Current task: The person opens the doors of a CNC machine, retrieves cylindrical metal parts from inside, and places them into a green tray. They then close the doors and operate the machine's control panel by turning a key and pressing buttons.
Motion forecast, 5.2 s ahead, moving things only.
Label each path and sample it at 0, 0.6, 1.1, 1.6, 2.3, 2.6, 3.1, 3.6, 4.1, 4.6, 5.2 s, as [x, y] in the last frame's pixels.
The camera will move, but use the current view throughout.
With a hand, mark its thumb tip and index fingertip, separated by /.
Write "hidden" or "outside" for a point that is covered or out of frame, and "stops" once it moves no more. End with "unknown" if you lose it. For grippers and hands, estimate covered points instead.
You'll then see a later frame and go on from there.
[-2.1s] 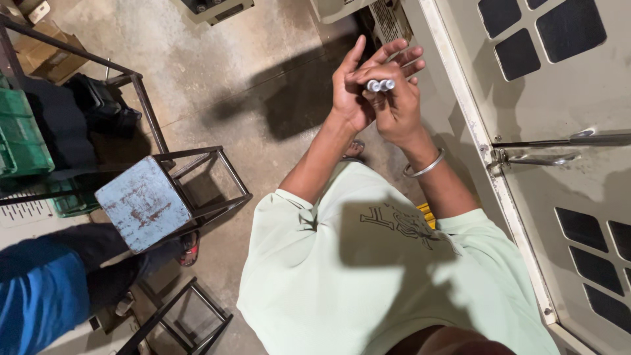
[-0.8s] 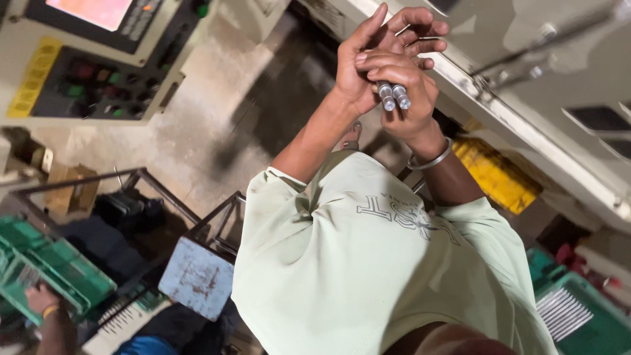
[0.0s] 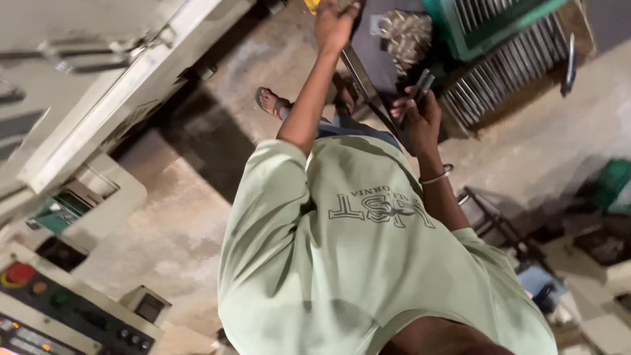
pair of cylindrical metal rods: [416, 94] [432, 108] [382, 106] [372, 116] [370, 115] [367, 119] [371, 114] [369, 119] [358, 118] [367, 112] [373, 113]
small flat metal snap gauge: hidden [350, 7] [355, 93] [351, 120] [348, 116] [346, 112] [345, 106] [345, 109] [334, 95] [348, 106] [346, 103]
left hand: outside outside [360, 60]/[360, 75] [361, 86]/[358, 110] [357, 81]/[355, 98] [352, 79]/[349, 88] [348, 70]/[345, 81] [352, 73]/[352, 84] [346, 54]/[350, 56] [364, 67]/[363, 64] [356, 65]/[358, 66]
right hand: [409, 99]/[407, 91] [425, 111]/[425, 103] [383, 104]/[380, 116] [355, 121]/[367, 122] [355, 118]/[359, 124] [354, 123]/[364, 124] [354, 116]/[365, 120] [348, 120]/[362, 115] [349, 119]/[341, 116] [348, 113]/[357, 103] [354, 114]/[359, 107]

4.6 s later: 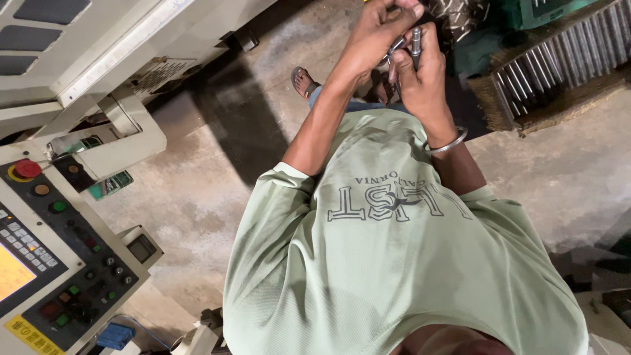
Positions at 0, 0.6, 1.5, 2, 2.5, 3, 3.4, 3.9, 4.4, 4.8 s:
pair of cylindrical metal rods: [414, 51] [421, 51] [530, 21] hidden hidden hidden hidden hidden hidden hidden
small flat metal snap gauge: [394, 45] [392, 44] [409, 2] outside outside stops
brown and white patterned cloth: [457, 16] [457, 16] [457, 16] [457, 16] [453, 16] [448, 52] [410, 79] [421, 90] [360, 49] [397, 121]
dark green rag: [480, 49] [480, 49] [480, 49] [480, 49] [480, 49] [480, 49] [456, 54] outside outside [421, 62]
left hand: [420, 4]/[419, 5] [411, 4]/[413, 9] outside outside [454, 50]/outside [456, 56]/[457, 49] [426, 66]/[440, 69] [406, 34]/[431, 38] outside [413, 61]/[426, 70]
right hand: [394, 47]/[405, 42] [401, 46]/[406, 47] [536, 12]/outside [510, 5]/outside [506, 17]/outside [531, 14]/[545, 7] [442, 52]/[463, 47] [487, 8]/outside [384, 80]/[401, 39] [411, 85]/[428, 51]

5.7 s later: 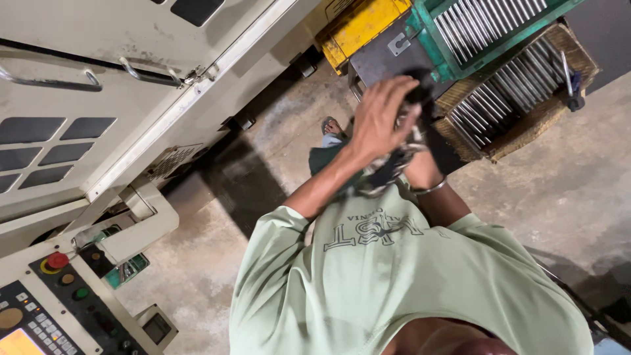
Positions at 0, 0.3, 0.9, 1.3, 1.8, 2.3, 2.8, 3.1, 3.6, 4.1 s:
brown and white patterned cloth: [396, 153] [413, 101] hidden hidden hidden hidden hidden hidden hidden hidden
dark green rag: [380, 133] [440, 78] [423, 80] stops
left hand: [414, 109]/[411, 83] [395, 141]/[395, 110] [251, 99]/[233, 90] unknown
right hand: [382, 121]/[379, 106] [423, 83]/[433, 73] [366, 106]/[369, 80] [204, 96]/[184, 54] [148, 52]/[152, 43] [144, 41]/[138, 30] [147, 47]/[144, 32] [148, 50]/[145, 36] [148, 52]/[148, 36] [150, 52]/[152, 38]

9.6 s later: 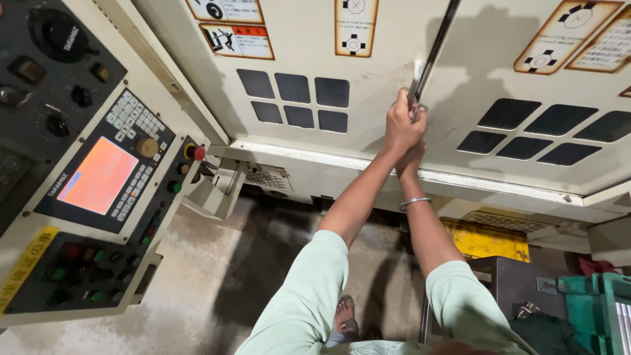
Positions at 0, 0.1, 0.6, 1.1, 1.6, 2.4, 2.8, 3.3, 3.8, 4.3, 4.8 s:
left hand: [423, 105]/[413, 100] [423, 104]/[412, 100] [434, 82]/[415, 62] [448, 96]/[449, 82] [452, 84]/[446, 80] [446, 81]/[443, 78] [444, 81]/[441, 79] [444, 78]/[440, 77] stops
right hand: [395, 127]/[404, 119] [396, 127]/[402, 119] [410, 132]/[407, 133] [410, 117]/[412, 129] [411, 118]/[411, 134] [411, 116]/[408, 135] stops

